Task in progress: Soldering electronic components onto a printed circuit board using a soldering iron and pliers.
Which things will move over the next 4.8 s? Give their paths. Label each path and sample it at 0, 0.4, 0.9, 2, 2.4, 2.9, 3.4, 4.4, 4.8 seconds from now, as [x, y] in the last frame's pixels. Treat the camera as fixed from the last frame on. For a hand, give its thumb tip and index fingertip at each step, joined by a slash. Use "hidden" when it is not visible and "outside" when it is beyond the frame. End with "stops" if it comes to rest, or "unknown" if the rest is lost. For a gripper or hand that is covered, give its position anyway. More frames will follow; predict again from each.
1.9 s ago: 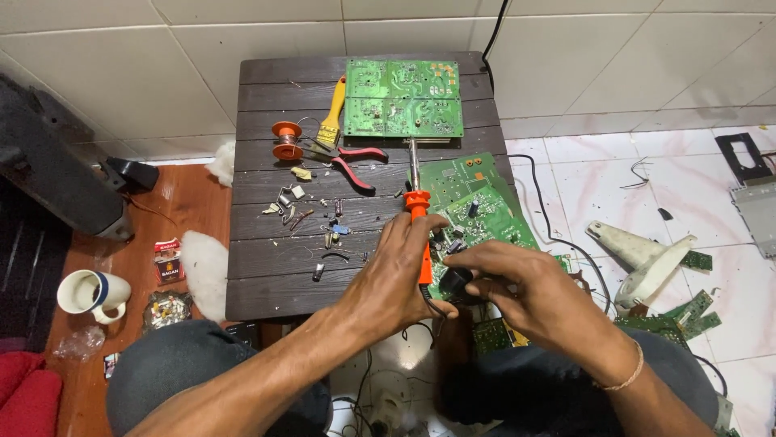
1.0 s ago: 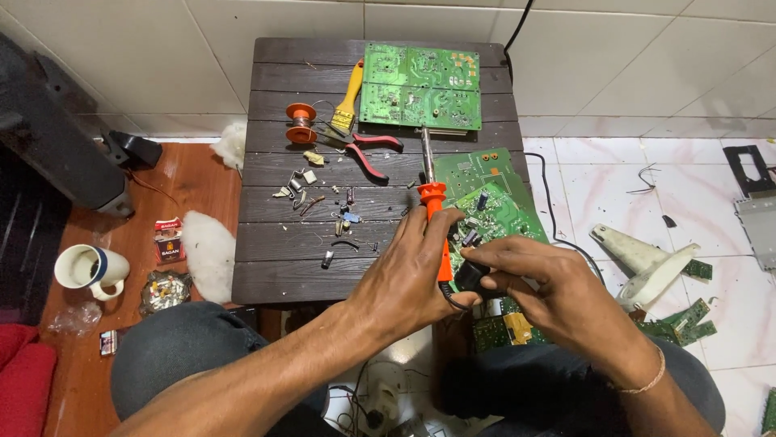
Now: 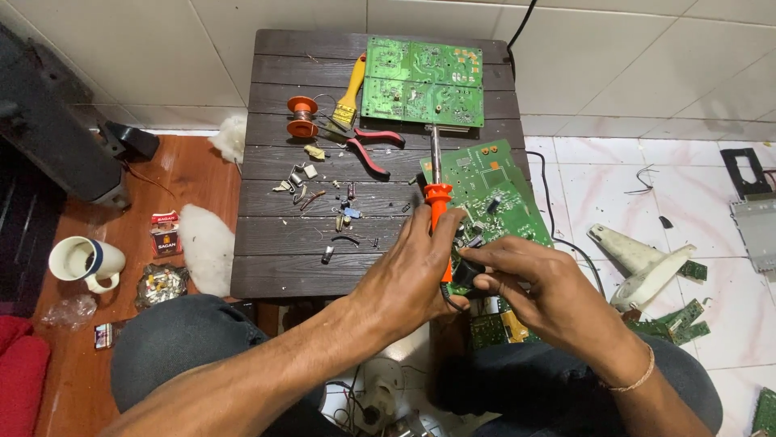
black cylindrical component: [466, 276] [477, 268] [478, 268] [480, 255] [482, 255] [480, 257] [480, 257] [475, 253] [473, 254]
left hand: [458, 308]/[461, 216] [484, 296]/[466, 224] [492, 298]/[466, 222] [468, 277]/[462, 216] [468, 277]/[463, 215] [469, 279]/[462, 215] [467, 277]/[463, 217] [447, 273]/[461, 219] [445, 275]/[462, 218]
right hand: [479, 282]/[461, 254] [491, 275]/[468, 244] [495, 276]/[467, 246] [495, 279]/[472, 232] [496, 280]/[475, 232] [491, 280]/[471, 237] [487, 277]/[472, 237] [479, 272]/[470, 234] [479, 270]/[468, 237]

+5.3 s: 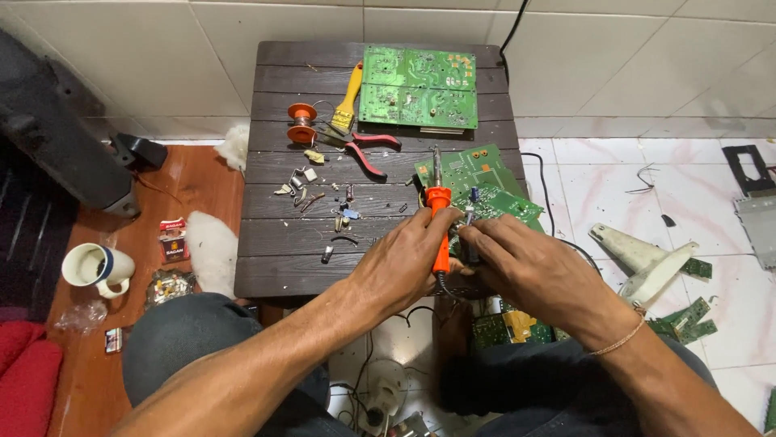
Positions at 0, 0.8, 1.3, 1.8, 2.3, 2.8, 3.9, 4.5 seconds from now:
orange soldering iron: [438, 206] [426, 179] [432, 185] [436, 192] [439, 194] [438, 196] [432, 188] [432, 199]
small green and brown circuit board with wires: [487, 215] [460, 195] [463, 194] [466, 197] [472, 197] [474, 197] [454, 196] [474, 205]
black cylindrical component: [469, 249] [461, 214] [462, 214] [464, 221] [466, 223] [467, 224] [462, 211] [465, 240]
left hand: [432, 271]/[456, 218] [412, 232]/[448, 187] [424, 227]/[454, 188] [426, 224]/[456, 187] [425, 224]/[458, 191] [441, 230]/[460, 193] [441, 225]/[445, 204] [432, 229]/[449, 217]
right hand: [477, 260]/[464, 230] [473, 232]/[453, 192] [479, 228]/[457, 192] [490, 222]/[459, 201] [492, 228]/[463, 201] [489, 230]/[462, 202] [469, 231]/[454, 191] [474, 255]/[461, 224]

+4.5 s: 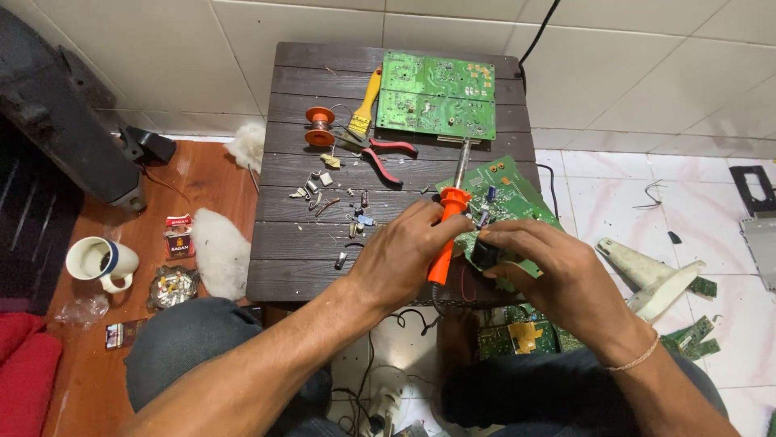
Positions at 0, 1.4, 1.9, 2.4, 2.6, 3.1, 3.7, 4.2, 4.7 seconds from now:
orange soldering iron: [452, 210] [459, 218] [465, 207] [462, 203] [462, 204] [466, 203] [465, 203] [459, 193] [455, 192]
black cylindrical component: [485, 254] [603, 206] [587, 204] [562, 209] [558, 209] [551, 210] [549, 208] [540, 218] [537, 221]
left hand: [451, 241]/[468, 229] [472, 281]/[481, 225] [486, 283]/[487, 211] [495, 283]/[482, 206] [493, 279]/[482, 207] [495, 279]/[484, 207] [480, 271]/[485, 208] [447, 261]/[479, 200] [457, 261]/[478, 200]
right hand: [493, 269]/[481, 237] [591, 219]/[604, 189] [582, 223]/[577, 185] [564, 225]/[553, 186] [561, 225]/[551, 184] [558, 227]/[540, 187] [560, 220]/[542, 186] [549, 229]/[536, 195] [549, 233]/[531, 199]

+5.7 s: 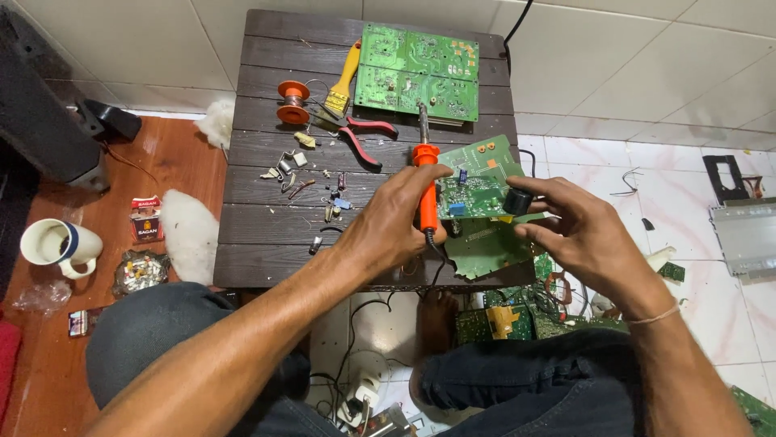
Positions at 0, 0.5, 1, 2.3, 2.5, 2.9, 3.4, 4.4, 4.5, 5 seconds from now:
orange soldering iron: [426, 165] [423, 155] [419, 150] [402, 117] [399, 114] [390, 104] [381, 87] [174, 15] [216, 70] [299, 86]
small green and brown circuit board with wires: [469, 197] [467, 190] [466, 185] [459, 188] [455, 185] [452, 176] [435, 171] [429, 178] [431, 174] [426, 178]
black cylindrical component: [517, 202] [514, 191] [512, 187] [507, 161] [501, 159] [492, 149] [484, 139] [488, 149] [491, 145] [487, 151]
left hand: [443, 236]/[449, 174] [438, 219]/[447, 160] [432, 209]/[443, 154] [422, 163]/[427, 113] [419, 160]/[421, 112] [419, 149]/[411, 109] [381, 83]/[386, 82] [224, 60]/[228, 19] [256, 103]/[260, 74] [320, 124]/[324, 105]
right hand: [517, 235]/[506, 181] [515, 217]/[506, 168] [513, 202]/[502, 166] [500, 183]/[503, 150] [493, 177]/[497, 151] [482, 161]/[488, 145] [479, 159]/[484, 145] [481, 157]/[488, 166] [480, 156]/[489, 168] [478, 166]/[482, 157]

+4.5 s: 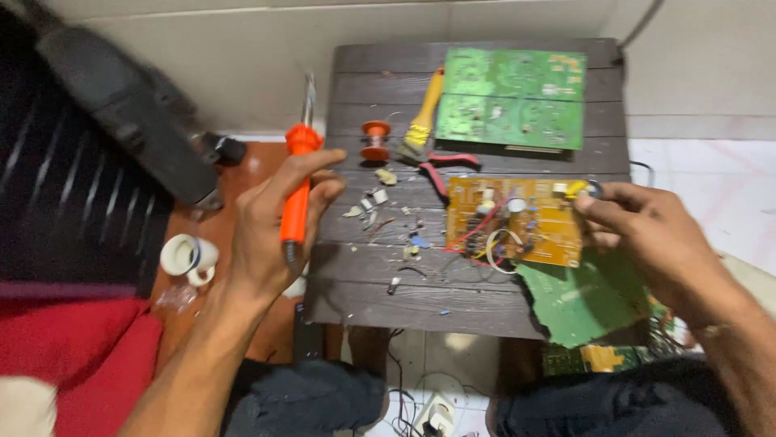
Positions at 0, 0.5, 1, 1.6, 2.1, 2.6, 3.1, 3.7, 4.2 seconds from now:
orange soldering iron: [301, 155] [376, 148] [344, 133] [288, 167] [316, 181] [318, 181] [321, 182] [325, 187] [326, 188]
left hand: [335, 181]/[339, 153] [396, 183]/[400, 165] [360, 174]/[370, 151] [278, 123]/[321, 152] [318, 149]/[326, 176] [320, 152]/[330, 177] [325, 152]/[333, 175] [333, 158]/[339, 183] [335, 159]/[342, 182]
right hand: [575, 203]/[588, 218] [574, 222]/[579, 206] [573, 219]/[576, 208] [575, 218]/[577, 204] [574, 215]/[584, 196] [573, 218]/[578, 204] [574, 221]/[590, 196] [574, 223]/[592, 198] [572, 223]/[581, 204]

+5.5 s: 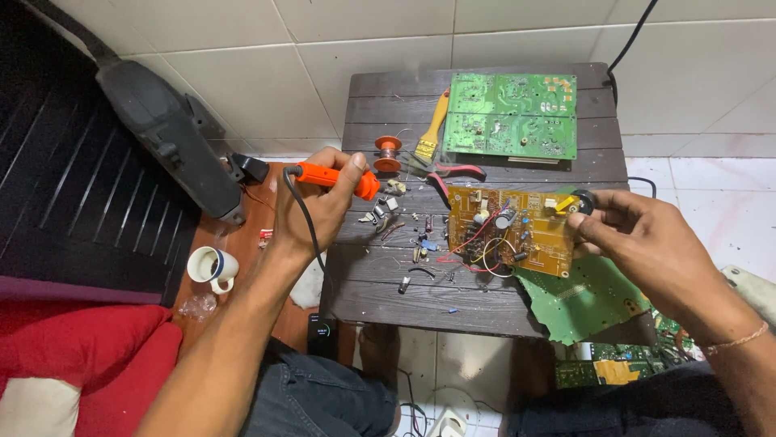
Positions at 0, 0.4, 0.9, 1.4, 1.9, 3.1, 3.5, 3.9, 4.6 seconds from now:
orange soldering iron: [352, 182] [354, 182] [358, 182] [361, 182] [362, 179] [353, 171] [342, 162] [392, 166] [533, 223]
small green and brown circuit board with wires: [510, 231] [511, 231] [511, 231] [511, 231] [511, 230] [510, 230] [513, 232] [519, 227] [535, 233]
left hand: [361, 156]/[360, 188] [364, 157]/[364, 188] [369, 157]/[370, 188] [371, 159]/[372, 185] [372, 156]/[371, 184] [359, 147]/[362, 170] [335, 131]/[358, 147] [391, 129]/[410, 147] [543, 212]/[537, 211]
right hand: [570, 219]/[585, 198] [571, 219]/[574, 202] [573, 220]/[581, 204] [570, 221]/[577, 207] [573, 221]/[576, 203] [575, 222]/[591, 197] [578, 225]/[582, 201] [588, 227]/[590, 201] [574, 228]/[568, 221]

